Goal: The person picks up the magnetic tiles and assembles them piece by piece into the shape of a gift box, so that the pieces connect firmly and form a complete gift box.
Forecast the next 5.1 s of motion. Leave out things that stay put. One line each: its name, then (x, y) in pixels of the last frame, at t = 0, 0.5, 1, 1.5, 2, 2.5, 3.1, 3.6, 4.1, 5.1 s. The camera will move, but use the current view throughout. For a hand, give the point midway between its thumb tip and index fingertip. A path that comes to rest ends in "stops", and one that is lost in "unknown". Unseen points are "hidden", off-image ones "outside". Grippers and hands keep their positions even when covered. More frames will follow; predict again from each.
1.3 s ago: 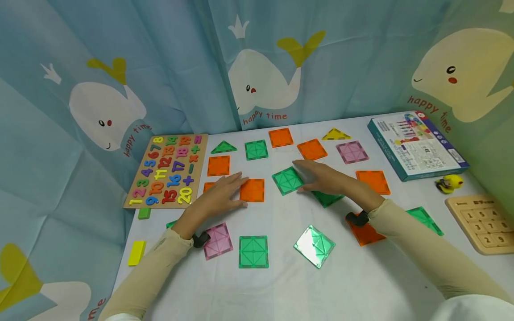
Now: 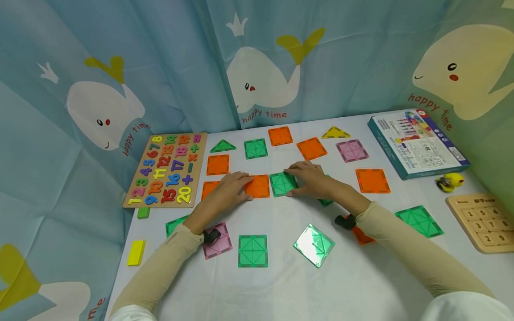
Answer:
orange square magnetic tile: (312, 149) (312, 149) (312, 149) (311, 148) (309, 151) (298, 156) (281, 160) (278, 163) stops
green square magnetic tile: (255, 149) (255, 149) (255, 149) (255, 149) (255, 149) (255, 149) (255, 149) (255, 149) (255, 149) (252, 160)
right hand: (296, 183) (293, 184) (304, 164) (324, 146) (321, 150) (310, 155) (293, 159) (290, 162) (279, 145) (264, 157)

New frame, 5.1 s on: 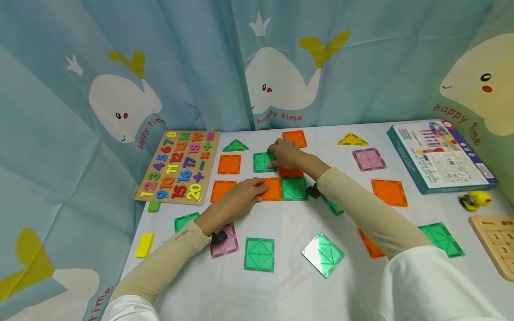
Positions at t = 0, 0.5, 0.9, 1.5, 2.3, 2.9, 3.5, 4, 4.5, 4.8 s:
green square magnetic tile: (323, 255) (323, 255) (323, 255) (323, 255) (323, 255) (319, 245) (298, 216) stops
right hand: (277, 159) (280, 166) (290, 171) (296, 174) (322, 225) (330, 248) (313, 223) (309, 210) (301, 183) (301, 183)

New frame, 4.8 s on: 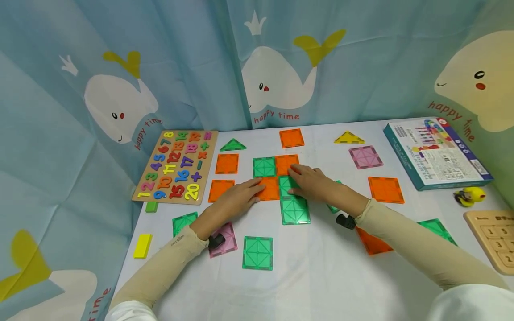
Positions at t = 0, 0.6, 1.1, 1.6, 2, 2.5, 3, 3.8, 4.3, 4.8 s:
green square magnetic tile: (258, 253) (258, 253) (257, 234) (268, 213) stops
green square magnetic tile: (336, 196) (336, 196) (336, 196) (336, 196) (336, 196) (336, 196) (336, 196) (336, 193) (330, 171) (313, 165)
left hand: (273, 193) (268, 252) (267, 238) (279, 216) (278, 213) (277, 204) stops

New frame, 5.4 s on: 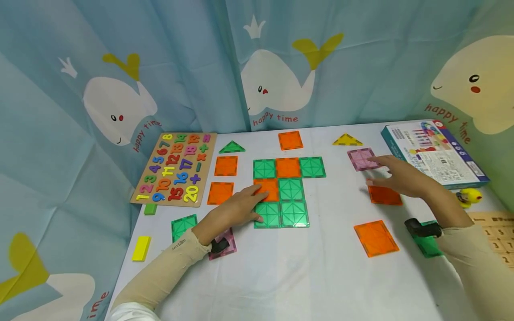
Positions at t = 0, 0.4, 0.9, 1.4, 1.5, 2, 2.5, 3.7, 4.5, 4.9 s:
orange square magnetic tile: (385, 193) (384, 191) (360, 194) (320, 191) (316, 189) (312, 187) stops
orange square magnetic tile: (220, 193) (220, 193) (220, 193) (220, 193) (220, 193) (220, 193) (220, 193) (241, 191) stops
right hand: (379, 172) (397, 194) (373, 195) (334, 193) (330, 191) (306, 184) stops

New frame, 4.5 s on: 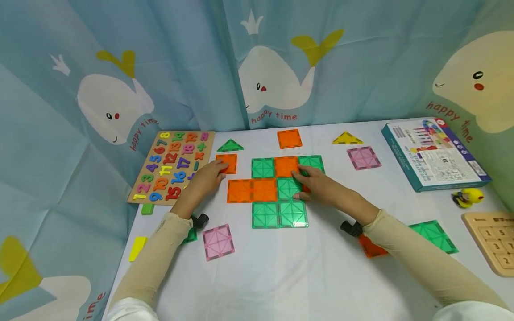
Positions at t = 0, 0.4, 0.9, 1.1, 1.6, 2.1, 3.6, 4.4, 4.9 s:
orange square magnetic tile: (226, 164) (234, 166) (241, 167) stops
orange square magnetic tile: (289, 138) (289, 138) (289, 138) (289, 138) (289, 138) (270, 144) (263, 149) stops
pink square magnetic tile: (364, 158) (364, 158) (364, 158) (364, 158) (364, 158) (364, 158) (363, 161) (339, 154) (317, 141)
left hand: (237, 169) (247, 170) (258, 178) stops
right hand: (303, 184) (303, 184) (304, 183) (306, 167) (302, 134) (281, 140) (370, 160) (348, 154) (324, 140)

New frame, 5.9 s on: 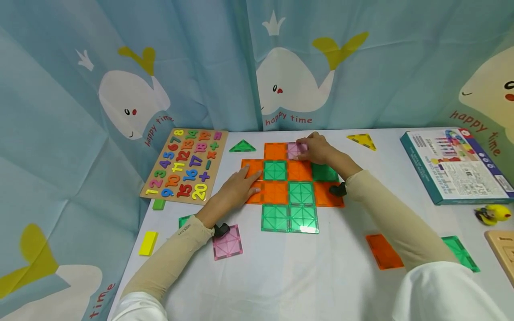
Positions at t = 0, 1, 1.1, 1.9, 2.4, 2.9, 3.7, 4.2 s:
green square magnetic tile: (304, 219) (304, 219) (304, 219) (304, 219) (304, 219) (304, 219) (305, 203) (305, 201)
green square magnetic tile: (324, 173) (324, 173) (325, 170) (326, 167) (320, 163) (319, 163) (316, 161) (315, 160)
orange square magnetic tile: (328, 194) (328, 194) (328, 194) (329, 192) (324, 188) (322, 188) (319, 187) (318, 187)
left hand: (271, 181) (290, 202) (297, 211) (306, 219) (306, 219) (305, 221) (306, 203) (288, 185)
right hand: (307, 151) (347, 184) (346, 184) (347, 181) (333, 174) (334, 174) (329, 173) (327, 173)

